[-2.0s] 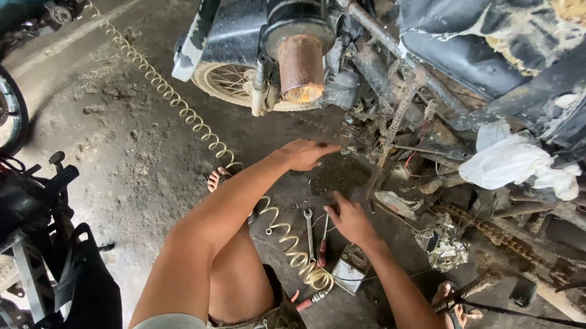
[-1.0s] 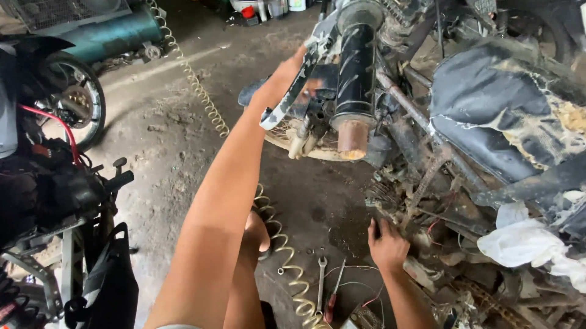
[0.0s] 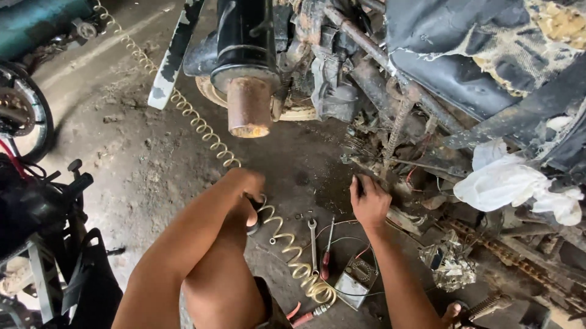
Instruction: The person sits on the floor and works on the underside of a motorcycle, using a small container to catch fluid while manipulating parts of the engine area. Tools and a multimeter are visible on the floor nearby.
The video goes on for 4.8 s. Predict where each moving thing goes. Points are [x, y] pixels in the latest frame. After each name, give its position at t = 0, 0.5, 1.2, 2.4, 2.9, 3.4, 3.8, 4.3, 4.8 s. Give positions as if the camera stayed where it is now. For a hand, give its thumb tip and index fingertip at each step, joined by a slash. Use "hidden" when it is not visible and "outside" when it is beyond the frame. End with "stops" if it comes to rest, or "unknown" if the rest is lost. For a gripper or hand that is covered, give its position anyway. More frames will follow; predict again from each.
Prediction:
analog multimeter with test leads: [355, 282] [355, 282] [355, 282] [344, 322] stops
left hand: [265, 203]/[251, 196] [288, 192]/[285, 184] [279, 192]/[270, 189] [274, 193]/[272, 186] [272, 194]/[269, 187] [265, 174]/[262, 165] [175, 91]/[168, 90] [108, 53]/[7, 45] [90, 39]/outside
right hand: [356, 175]/[357, 177] [355, 175]/[357, 178] [361, 176]/[361, 179] [344, 298]/[349, 292] [334, 256]/[339, 255] [328, 263]/[333, 263] [325, 263]/[335, 266] [324, 263]/[333, 266] [318, 257]/[329, 262]

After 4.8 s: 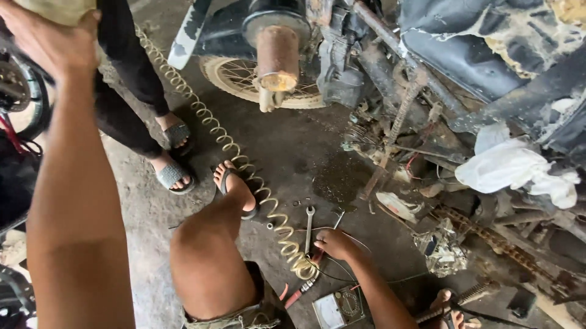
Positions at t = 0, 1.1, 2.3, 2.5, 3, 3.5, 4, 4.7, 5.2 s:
small yellowish plastic bottle: [62, 13] [301, 169] [323, 186] [323, 186] [323, 186] [323, 186] [323, 186] [329, 183] [322, 176]
left hand: [94, 9]/outside [299, 186]/[304, 149] [349, 156]/[346, 143] [346, 151]/[345, 145] [348, 142]/[345, 147] [345, 136]/[341, 146] [330, 142]/[324, 148] [346, 171]/[338, 161] [347, 151]/[341, 136]
right hand: [316, 242]/[327, 247] [351, 158]/[361, 159] [359, 150]/[360, 145] [359, 148]/[359, 147] [357, 152]/[358, 151] [357, 155]/[358, 151] [357, 152]/[357, 146] [351, 146]/[350, 138] [347, 139]/[351, 136]

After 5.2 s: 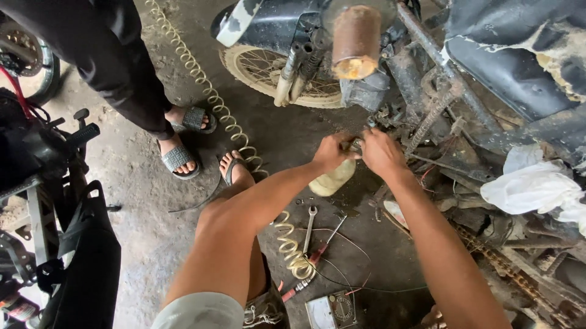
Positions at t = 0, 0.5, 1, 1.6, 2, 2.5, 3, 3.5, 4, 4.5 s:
small yellowish plastic bottle: [333, 176] [334, 179] [334, 174] [337, 177] [335, 169] [333, 167] [343, 171] [350, 168] [357, 169] [358, 167]
left hand: [361, 154]/[356, 138] [362, 155]/[356, 141] [360, 160]/[357, 143] [361, 154]/[356, 135] [359, 155]/[357, 140] [360, 156]/[358, 141] [365, 157]/[365, 143] [364, 156]/[366, 140] [370, 155]/[368, 144] [364, 143]/[359, 154]
right hand: [363, 142]/[366, 140] [359, 143]/[365, 148] [356, 136]/[364, 144] [359, 137]/[363, 150] [358, 137]/[364, 150] [359, 155]/[370, 152] [381, 206]/[377, 193] [391, 216]/[380, 193] stops

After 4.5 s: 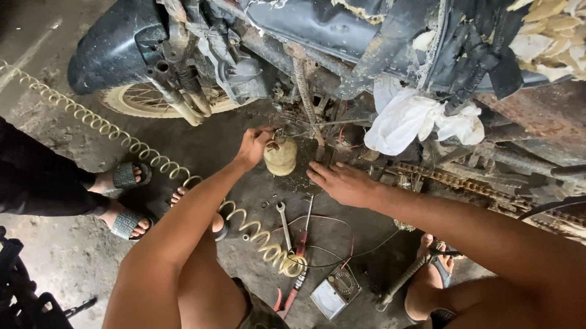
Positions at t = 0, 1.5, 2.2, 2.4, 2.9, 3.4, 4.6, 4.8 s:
left hand: [275, 131]/[278, 142] [276, 134]/[274, 130] [281, 131]/[282, 131] stops
right hand: [332, 191]/[312, 172] [305, 155]/[295, 139] [299, 150]/[301, 149] [300, 147]/[300, 145] [300, 149]/[299, 145] [301, 147]/[298, 140] stops

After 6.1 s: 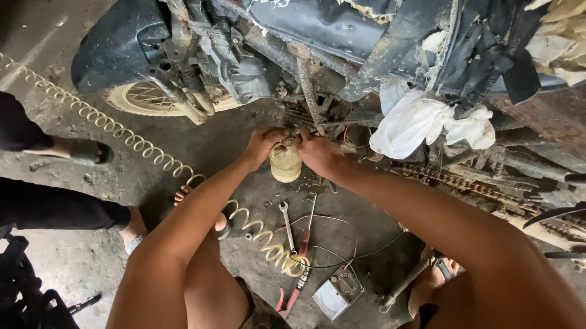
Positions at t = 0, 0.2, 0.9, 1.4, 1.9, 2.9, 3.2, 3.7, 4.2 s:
right hand: [303, 146]/[304, 142] [302, 147]/[303, 144] [305, 152]/[300, 143] [306, 169]/[305, 162] [297, 216]/[296, 217] [304, 151]/[301, 137] stops

